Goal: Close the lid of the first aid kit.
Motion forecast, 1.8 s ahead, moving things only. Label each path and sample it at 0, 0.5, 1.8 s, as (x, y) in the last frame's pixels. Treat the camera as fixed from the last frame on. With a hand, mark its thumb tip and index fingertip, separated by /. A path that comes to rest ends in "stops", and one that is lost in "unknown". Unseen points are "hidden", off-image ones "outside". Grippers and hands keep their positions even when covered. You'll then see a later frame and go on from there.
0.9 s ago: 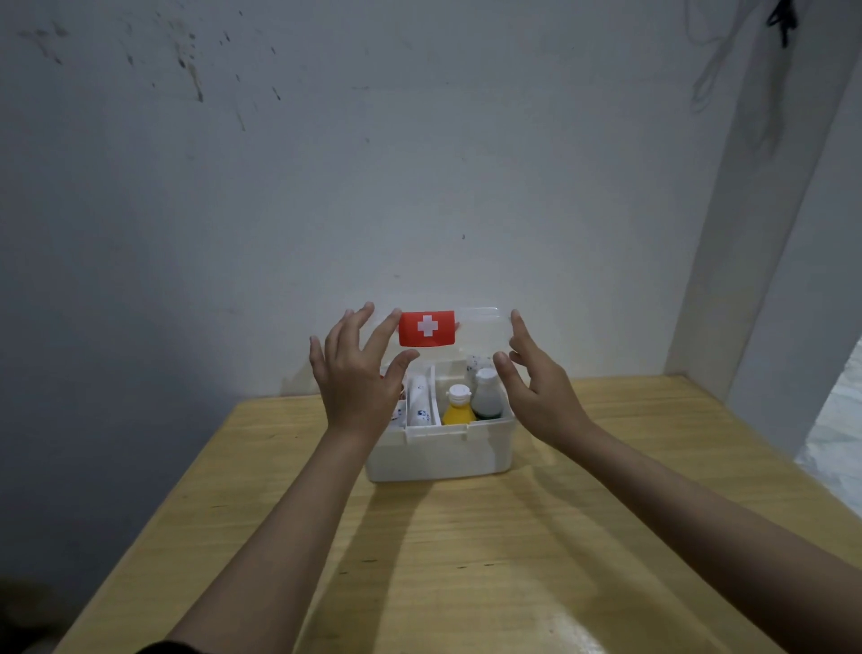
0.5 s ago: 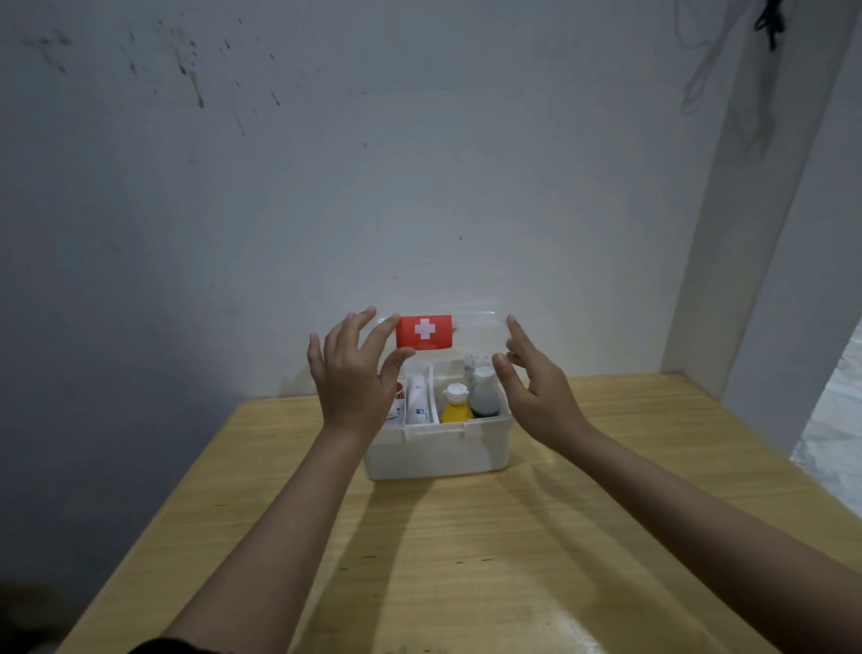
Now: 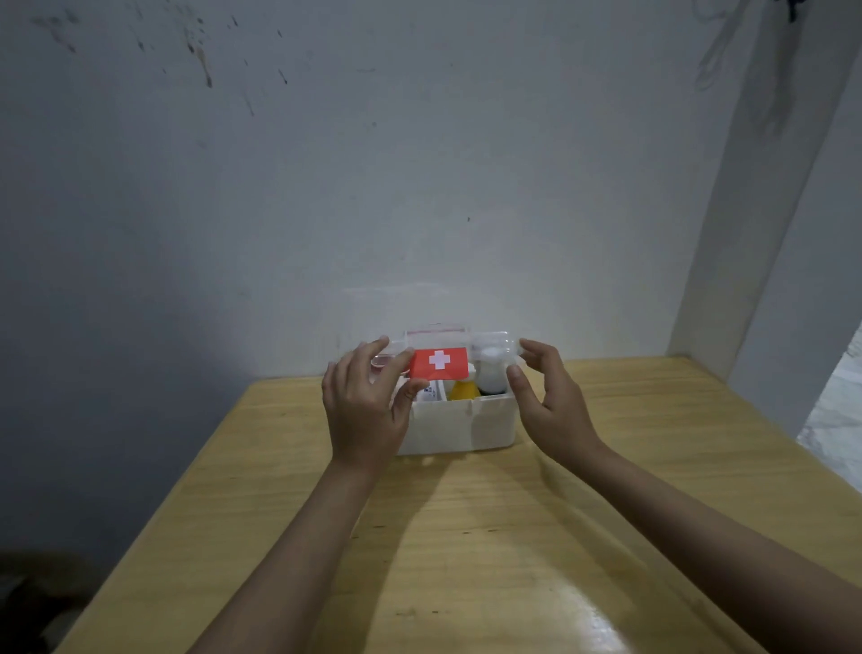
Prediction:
clear first aid kit lid with red latch: (443, 351) (442, 371) (440, 370)
left hand: (422, 373)/(406, 353) (427, 415)/(411, 398) (418, 410)/(405, 367)
right hand: (509, 368)/(517, 341) (499, 388)/(520, 370) (460, 406)/(478, 360)

